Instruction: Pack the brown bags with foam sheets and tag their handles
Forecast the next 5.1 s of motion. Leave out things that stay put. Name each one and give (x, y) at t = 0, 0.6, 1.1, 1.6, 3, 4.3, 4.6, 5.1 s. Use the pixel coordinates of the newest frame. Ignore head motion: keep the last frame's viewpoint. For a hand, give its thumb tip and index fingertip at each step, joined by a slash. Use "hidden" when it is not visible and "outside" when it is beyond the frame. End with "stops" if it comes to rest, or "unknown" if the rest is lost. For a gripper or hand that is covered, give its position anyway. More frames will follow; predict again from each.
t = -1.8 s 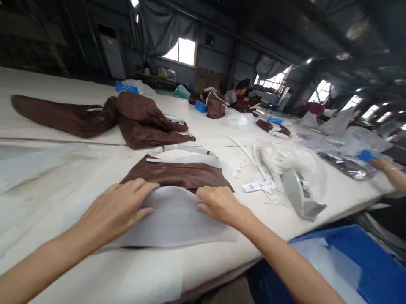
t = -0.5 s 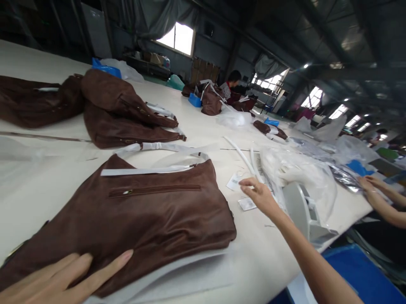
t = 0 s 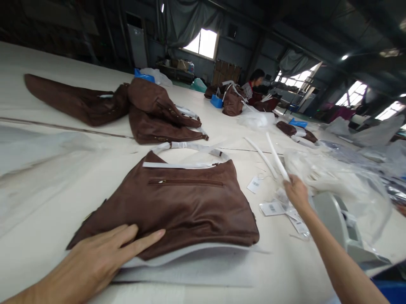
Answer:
brown leather handbag: (178, 207) (175, 213) (177, 210) (176, 217) (176, 216) (179, 218) stops
white foam sheet: (187, 266) (195, 250) (192, 250) (178, 265) outside stops
white foam stick: (278, 158) (169, 268) (180, 248) hidden hidden hidden hidden hidden
translucent white wrapping band: outside outside outside outside outside (188, 137) (182, 161) (168, 222)
left hand: (111, 249)/(158, 234) (139, 261)/(154, 241) (131, 258)/(167, 230) (123, 247)/(164, 232) (154, 280)/(181, 259) (164, 267)/(183, 257) (160, 281)/(183, 252) (159, 280)/(175, 261)
right hand: (286, 181)/(283, 178) (251, 278)/(231, 266) (228, 261)/(219, 249) (233, 250)/(226, 244) (226, 261)/(206, 257) (202, 132)/(203, 131) (197, 170)/(193, 165) (195, 229)/(171, 220)

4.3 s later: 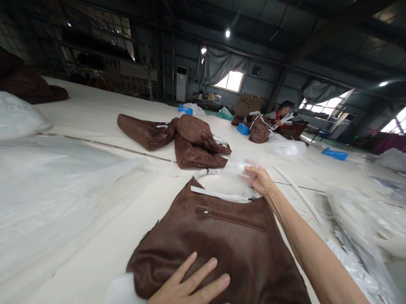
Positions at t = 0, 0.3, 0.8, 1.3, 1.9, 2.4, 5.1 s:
translucent white wrapping band: (238, 171) (250, 201) (225, 258) (230, 261) (232, 279) (233, 285) hidden
left hand: outside outside/(230, 301) outside outside/(228, 303) outside outside unknown
right hand: (243, 164)/(243, 162) (247, 205)/(240, 198) (239, 273)/(218, 257) outside/(223, 300) outside outside outside

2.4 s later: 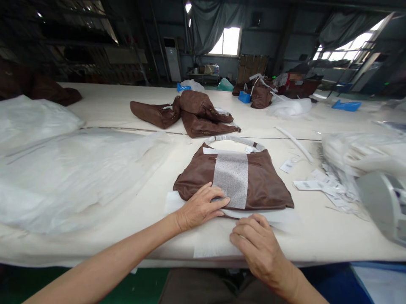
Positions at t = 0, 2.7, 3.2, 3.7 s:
right hand: (238, 240)/(228, 242) outside outside (297, 229)/(315, 252)

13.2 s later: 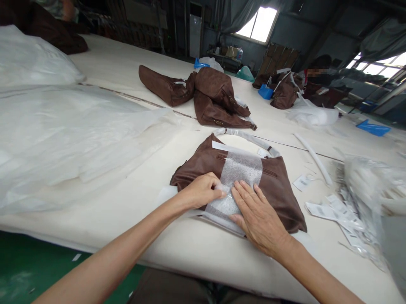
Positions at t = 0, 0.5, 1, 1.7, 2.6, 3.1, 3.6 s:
brown leather handbag: (240, 184) (240, 184) (240, 184) (240, 184) hidden hidden (235, 193)
white foam sheet: (222, 223) (222, 223) (222, 223) (222, 223) hidden hidden (241, 237)
translucent white wrapping band: (238, 186) (237, 186) (238, 186) (238, 186) hidden hidden (254, 196)
left hand: (226, 195)/(219, 197) (220, 191)/(216, 196) (222, 189)/(216, 194) (239, 197)/(243, 177) unknown
right hand: (234, 214)/(231, 190) (228, 238)/(223, 201) (245, 238)/(242, 208) (258, 242)/(258, 207) unknown

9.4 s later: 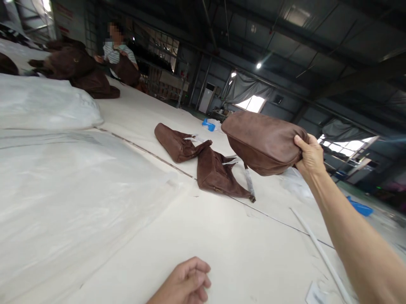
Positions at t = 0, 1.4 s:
brown leather handbag: (263, 144) outside
left hand: (208, 273)/(209, 276) outside

